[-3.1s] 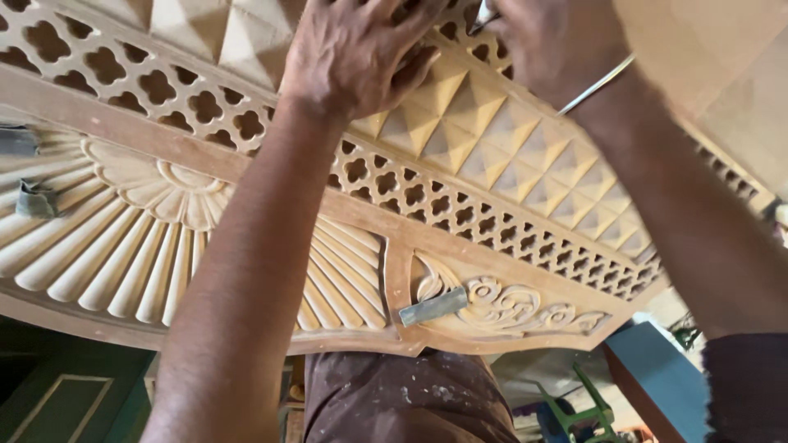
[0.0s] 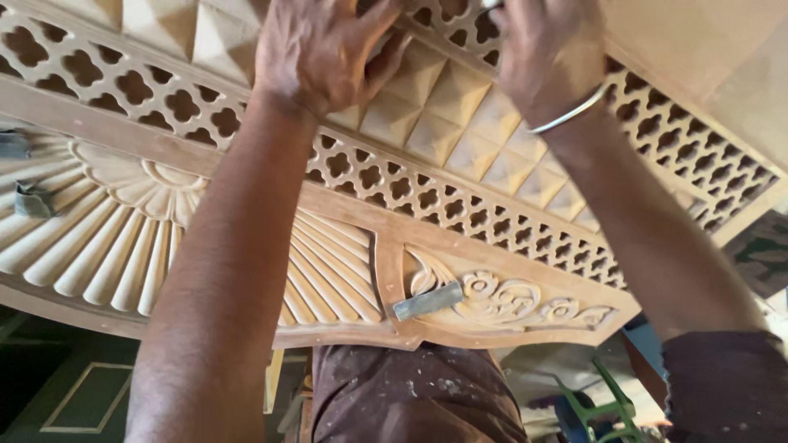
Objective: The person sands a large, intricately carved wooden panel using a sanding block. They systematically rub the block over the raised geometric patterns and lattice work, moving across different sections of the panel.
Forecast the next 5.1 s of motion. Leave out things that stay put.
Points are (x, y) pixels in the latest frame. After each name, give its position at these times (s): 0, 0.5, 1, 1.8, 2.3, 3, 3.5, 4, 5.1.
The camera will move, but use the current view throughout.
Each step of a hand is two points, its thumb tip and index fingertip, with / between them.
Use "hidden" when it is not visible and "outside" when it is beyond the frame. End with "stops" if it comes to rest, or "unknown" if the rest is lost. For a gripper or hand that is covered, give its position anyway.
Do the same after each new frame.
small folded dark sandpaper piece: (495, 5) (512, 6) (518, 35) (522, 44) (532, 40) (669, 30) (615, 110) (516, 46) (557, 36)
left hand: (400, 46)/outside (396, 38)/outside (403, 36)/outside (410, 42)/outside (409, 39)/outside (494, 78)/(488, 29) (498, 61)/(505, 7) (485, 79)/(487, 29) (491, 80)/(492, 24)
right hand: (522, 24)/(517, 11) (497, 22)/(512, 12) (491, 14)/(517, 10) (501, 26)/(521, 25) (504, 17)/(513, 18) (629, 32)/(639, 31) (594, 102)/(605, 89) (542, 64)/(538, 59) (545, 45)/(538, 39)

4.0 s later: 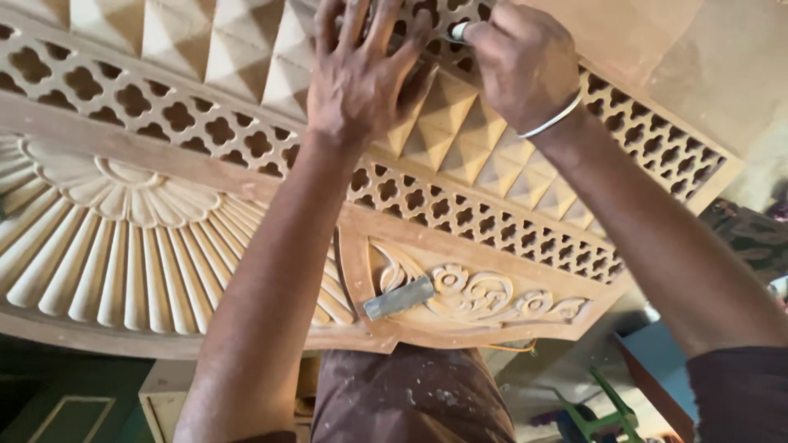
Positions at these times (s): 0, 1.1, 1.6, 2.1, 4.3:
small folded dark sandpaper piece: (454, 33) (490, 20) outside (456, 11) (690, 161)
left hand: (429, 66)/(425, 18) (433, 67)/(430, 13) (432, 64)/(427, 7) (432, 63)/outside (543, 82)/(505, 47)
right hand: (480, 49)/(476, 44) (479, 30)/(473, 25) outside (474, 19)/(470, 13) (733, 176)/(710, 159)

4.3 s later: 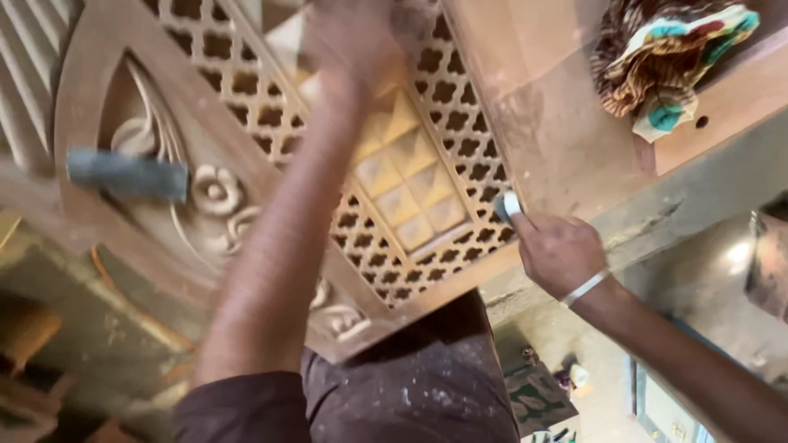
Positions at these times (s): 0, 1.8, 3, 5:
small folded dark sandpaper piece: (502, 207) (434, 64) (440, 65) (437, 85)
left hand: (415, 26)/outside (431, 84)/(435, 52) (418, 89)/(422, 90) (448, 107)/(445, 104)
right hand: (526, 235)/(516, 214) outside outside outside

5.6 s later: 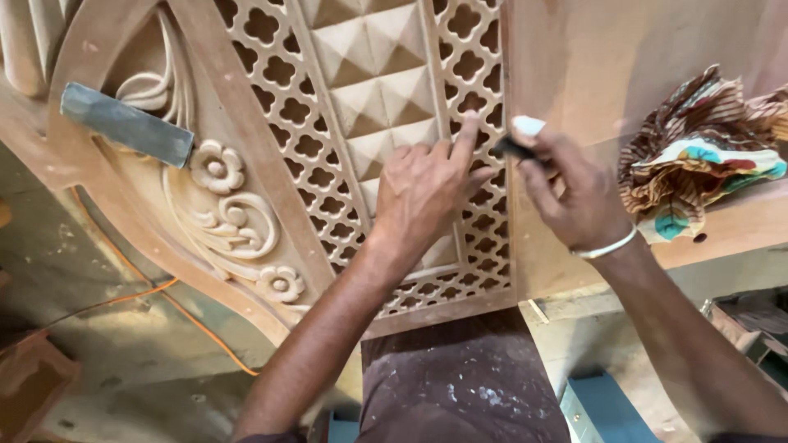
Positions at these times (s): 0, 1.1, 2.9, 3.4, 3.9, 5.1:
small folded dark sandpaper piece: (517, 150) (473, 115) (483, 116) (487, 120) (478, 126) (572, 90)
left hand: (487, 182)/(470, 122) (428, 77)/(414, 31) unknown
right hand: (524, 168)/(524, 142) (501, 111)/(477, 104) (516, 91)/(495, 98) (497, 94)/(481, 104) (492, 104)/(472, 109) (567, 92)/(577, 73)

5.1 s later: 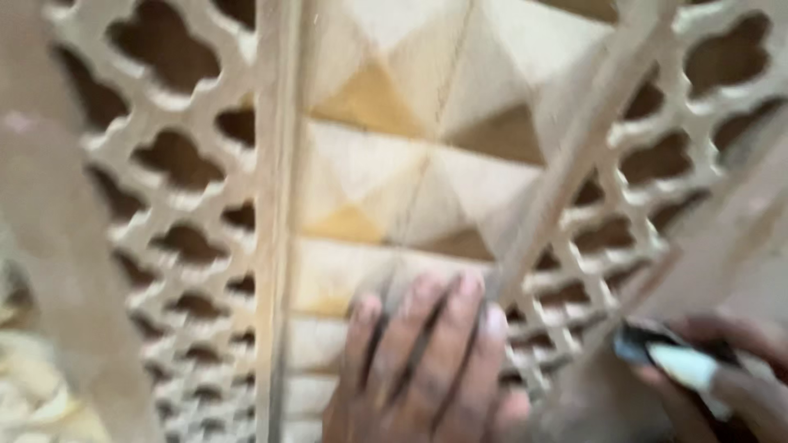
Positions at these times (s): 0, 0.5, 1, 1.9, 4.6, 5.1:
small folded dark sandpaper piece: (646, 345) (665, 345) (674, 342) (683, 374) (557, 339) (565, 351)
left hand: (499, 391)/(480, 331) (504, 408)/(485, 361) (517, 407)/(515, 351) outside/(553, 434) unknown
right hand: (634, 336)/(666, 330) (655, 343)/(683, 324) (659, 353)/(695, 339) (675, 378)/(702, 361) (573, 323)/(607, 337) (570, 333)/(598, 343)

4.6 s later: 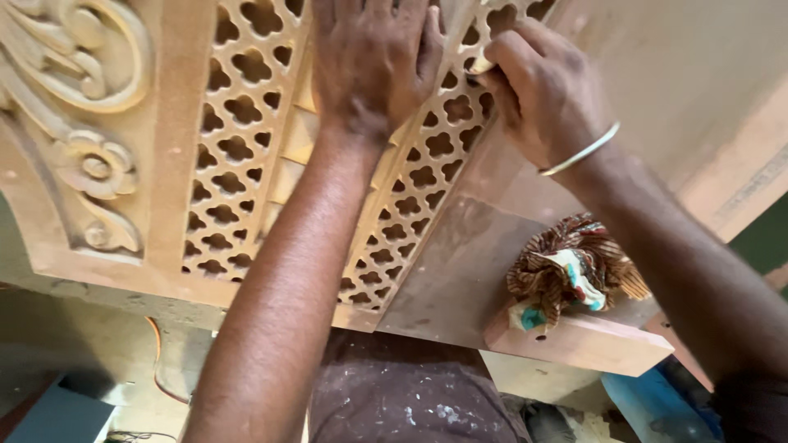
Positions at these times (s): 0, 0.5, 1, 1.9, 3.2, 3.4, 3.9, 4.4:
small folded dark sandpaper piece: (475, 76) (478, 62) (513, 18) (539, 3) (476, 217) (483, 220) (417, 182) (416, 183)
right hand: (484, 66)/(500, 66) (481, 45)/(494, 56) (525, 32)/(533, 31) (511, 7)/(521, 11) (469, 221)/(488, 219) (478, 226)/(492, 218) (428, 199)/(431, 194) (439, 190)/(433, 181)

